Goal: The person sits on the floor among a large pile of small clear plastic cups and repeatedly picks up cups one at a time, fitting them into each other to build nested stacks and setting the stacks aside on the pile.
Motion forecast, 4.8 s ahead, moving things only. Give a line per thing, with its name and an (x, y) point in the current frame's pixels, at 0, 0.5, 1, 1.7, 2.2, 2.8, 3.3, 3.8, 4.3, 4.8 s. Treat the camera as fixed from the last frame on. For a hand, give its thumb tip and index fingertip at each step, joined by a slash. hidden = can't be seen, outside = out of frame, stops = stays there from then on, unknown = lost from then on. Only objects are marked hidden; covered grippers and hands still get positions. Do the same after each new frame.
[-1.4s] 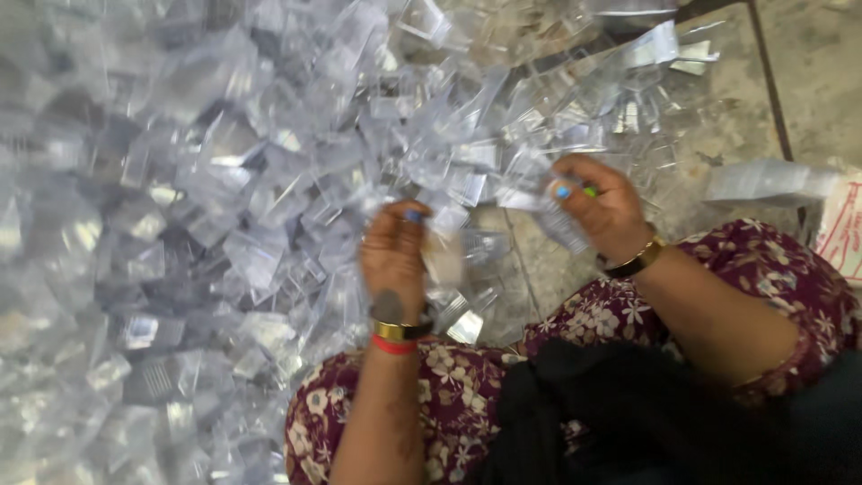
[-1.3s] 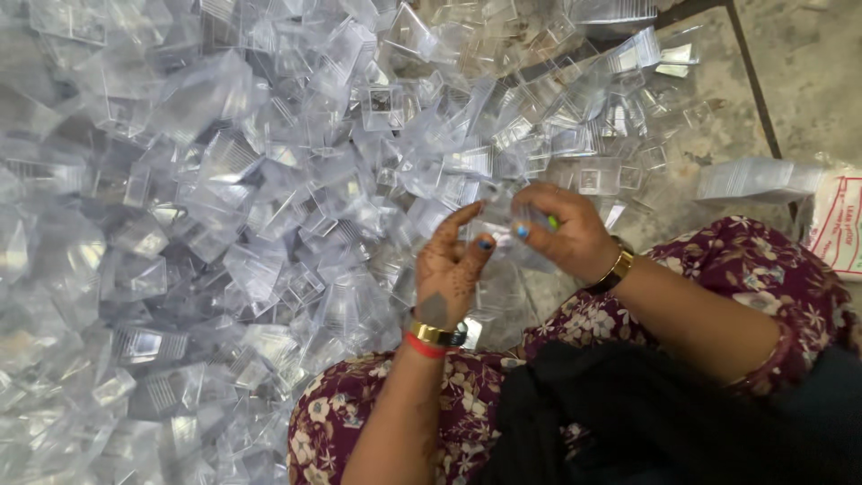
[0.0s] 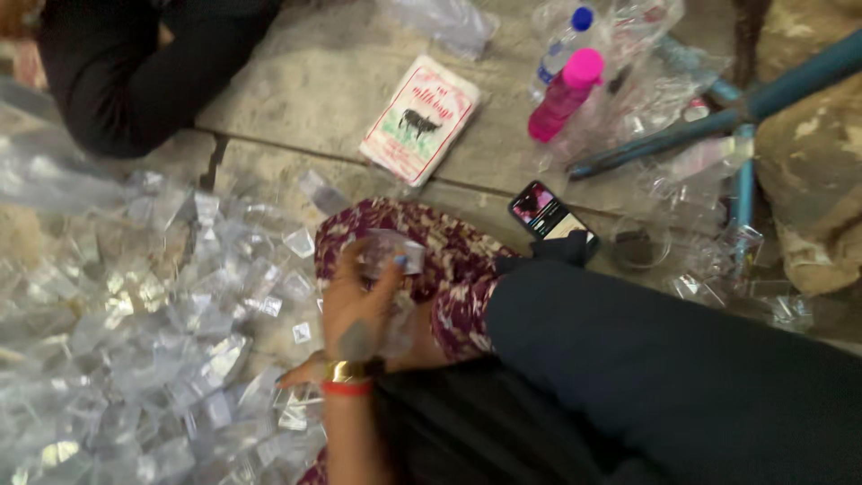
knife with neon green handle: hidden hidden (367, 401) (380, 338) (349, 307) (358, 334) (347, 332) (327, 310) (315, 309) (326, 333)
stack of clear plastic cups: (391, 259) (423, 239) (354, 293) (343, 360) (306, 279) (314, 323) (335, 341) (329, 334) (321, 348) (311, 335)
clear plastic cup: (244, 405) (244, 405) (244, 405) (244, 405) (244, 405) (244, 405) (243, 398) (224, 422) (264, 389) hidden
left hand: (398, 263)/(362, 242) (433, 241)/(397, 214) (318, 300)/(317, 276) (295, 374)/(267, 357) (265, 386)/(259, 386) (295, 375)/(279, 370) (256, 377)/(239, 368) (240, 388)/(225, 386) (270, 356)/(258, 348) (275, 356)/(263, 330)
right hand: (298, 363)/(309, 387) (300, 275)/(295, 295) (283, 360)/(279, 373) (312, 369)/(290, 356) (269, 260)/(275, 272) (270, 311)/(277, 333) (295, 340)/(299, 351) (300, 330)/(294, 331) (299, 339)/(277, 328) (272, 309)/(267, 322)

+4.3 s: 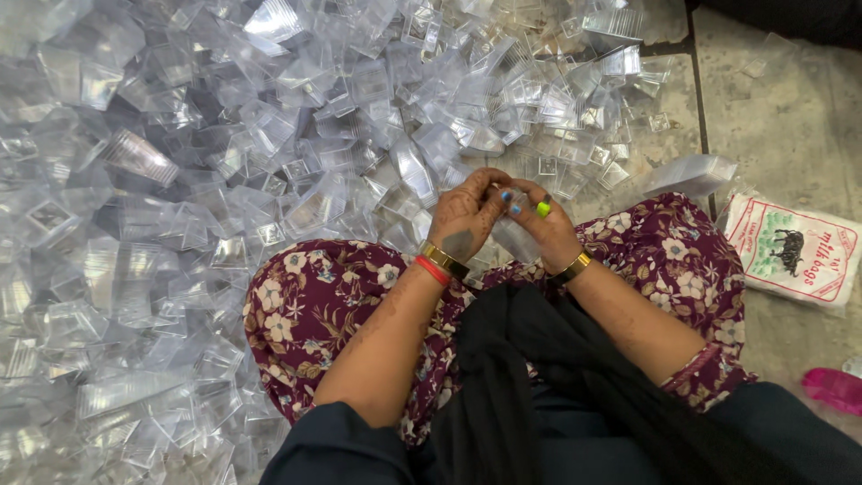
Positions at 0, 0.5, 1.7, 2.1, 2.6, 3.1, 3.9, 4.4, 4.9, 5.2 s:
knife with neon green handle: (543, 212) (561, 243) (592, 280) (626, 309) (780, 289) (841, 393) (829, 390) (555, 202) (538, 187) (586, 208)
stack of clear plastic cups: (513, 232) (551, 228) (517, 254) (533, 258) (520, 282) (524, 286) (468, 182) (469, 187) (480, 188) (534, 210)
clear plastic cup: hidden hidden hidden (558, 255) (695, 236) hidden hidden hidden hidden hidden
left hand: (505, 192)/(504, 176) (527, 204)/(525, 175) (498, 268)/(518, 198) (542, 277)/(537, 208) (470, 272)/(558, 239) (468, 274)/(568, 239) (435, 154)/(451, 153) (442, 158)/(443, 152) (462, 159)/(465, 155) (545, 216)/(527, 175)
right hand: (512, 206)/(507, 180) (585, 191)/(544, 180) (583, 283)/(589, 213) (566, 288)/(575, 276) (817, 259)/(781, 267) (792, 383)/(805, 385) (771, 381)/(795, 365) (531, 196)/(530, 181) (515, 188)/(544, 170) (571, 176)/(585, 158)

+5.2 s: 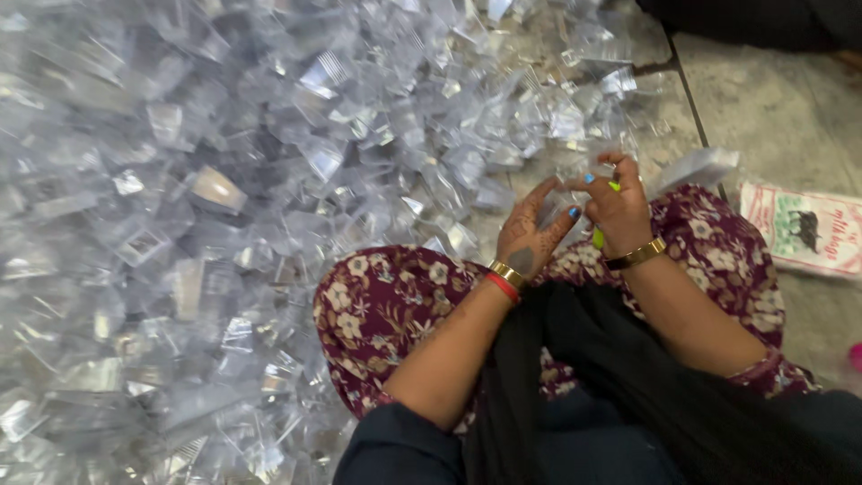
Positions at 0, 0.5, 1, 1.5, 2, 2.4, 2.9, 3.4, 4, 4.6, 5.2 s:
knife with neon green handle: (607, 205) (619, 231) (627, 247) (625, 247) (609, 258) (608, 267) (610, 273) (605, 248) (556, 206) (570, 219) (559, 227)
stack of clear plastic cups: (559, 213) (565, 221) (566, 242) (568, 268) (568, 279) (566, 276) (565, 268) (560, 237) (517, 201) (516, 213) (506, 210)
left hand: (571, 215)/(548, 183) (573, 225)/(547, 170) (539, 241)/(556, 190) (545, 247)/(580, 226) (557, 261)/(587, 243) (556, 261)/(583, 241) (552, 250)/(577, 228) (561, 234)/(555, 190) (490, 174)/(510, 164) (518, 193)/(514, 180) (515, 194)/(495, 178)
right hand: (590, 178)/(600, 161) (593, 231)/(584, 207) (660, 194)/(597, 202) (620, 312)/(616, 256) (588, 323)/(601, 255) (586, 317)/(605, 260) (584, 304)/(614, 274) (569, 278)/(595, 219) (524, 214)/(529, 164) (541, 211)/(546, 193) (525, 231)/(529, 193)

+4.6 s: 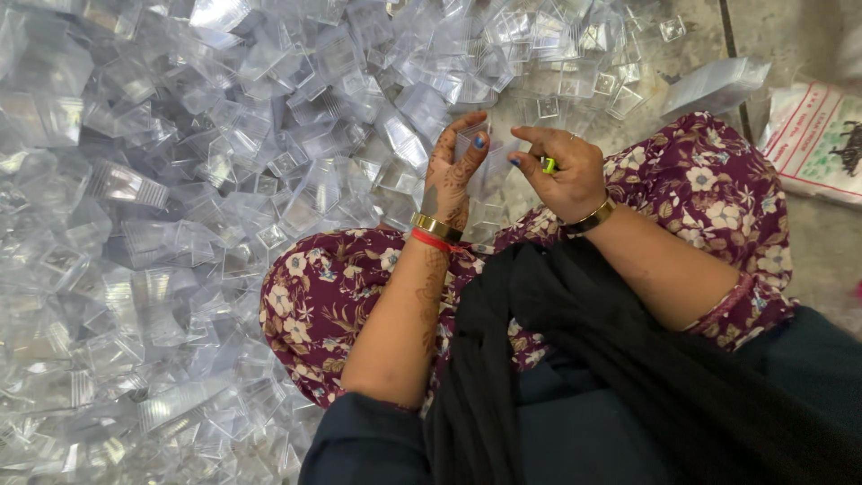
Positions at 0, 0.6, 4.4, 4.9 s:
knife with neon green handle: (548, 164) (534, 178) (521, 139) (521, 113)
stack of clear plastic cups: (485, 162) (472, 159) (478, 134) (477, 122)
left hand: (483, 138)/(483, 116) (482, 139)/(460, 114) unknown
right hand: (513, 158)/(519, 134) (494, 185)/(497, 139) (478, 164)/(505, 101) (485, 140)/(483, 80)

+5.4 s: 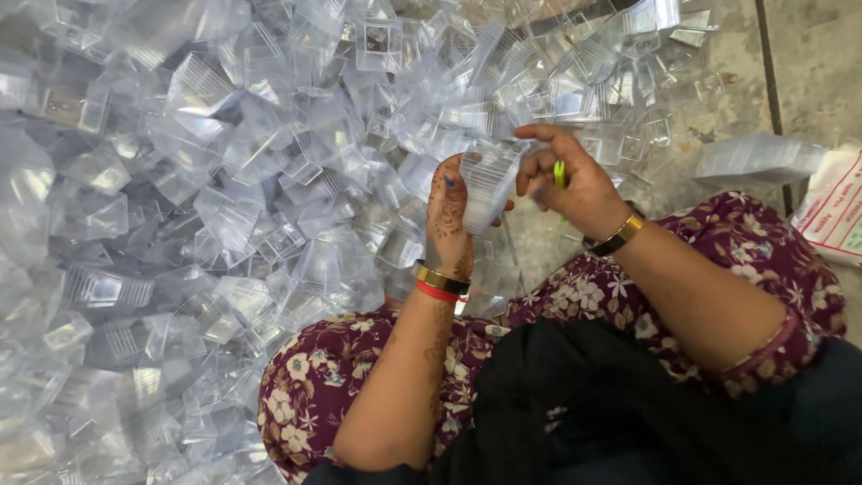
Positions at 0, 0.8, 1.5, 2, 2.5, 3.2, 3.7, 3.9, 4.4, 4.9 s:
knife with neon green handle: (559, 174) (544, 163) (548, 192) (543, 205) (550, 217) (544, 206) (548, 189) (540, 191) (574, 173) (601, 207)
stack of clear plastic cups: (488, 182) (492, 197) (513, 212) (506, 210) (504, 205) (506, 212) (493, 197) (502, 185) (539, 168) (559, 236)
left hand: (441, 175)/(472, 157) (482, 207)/(462, 160) (527, 234)/(493, 181) (526, 231)/(488, 179) (520, 230)/(480, 174) (530, 234)/(488, 176) (469, 183)/(468, 155) (461, 182)/(476, 160) (453, 177)/(442, 175) (470, 209)/(449, 201)
right hand: (532, 180)/(521, 141) (544, 174)/(535, 180) (531, 253)/(543, 193) (525, 246)/(543, 201) (523, 248)/(551, 213) (526, 247)/(544, 203) (520, 225)/(536, 184) (508, 218)/(514, 141) (534, 176)/(525, 130) (535, 237)/(567, 218)

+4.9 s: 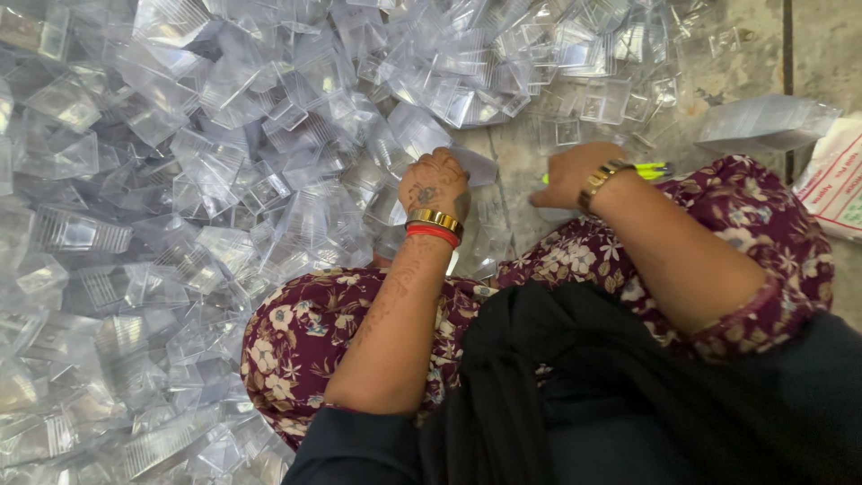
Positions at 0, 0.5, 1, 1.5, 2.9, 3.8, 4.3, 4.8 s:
knife with neon green handle: (599, 174) (530, 181) (555, 136) (567, 124) (557, 136) (549, 146) (546, 152) (555, 173)
stack of clear plastic cups: (555, 202) (524, 207) (528, 157) (529, 146) (513, 144) (505, 175) (514, 185) (516, 180)
clear plastic cup: (474, 167) (488, 185) (506, 143) (506, 136) hidden hidden hidden hidden
left hand: (466, 172)/(444, 162) (483, 169)/(458, 148) (513, 161)/(499, 136) (495, 146)/(488, 127) (516, 155)/(489, 100) (460, 147)/(503, 128) (478, 151)/(517, 143) (488, 146)/(516, 135)
right hand: (531, 202)/(564, 185) (513, 205)/(538, 180) (526, 162)/(511, 117) (536, 154)/(527, 114) (548, 122)/(533, 99) (550, 195)/(538, 146) (532, 226)/(537, 149) (529, 211)/(546, 168)

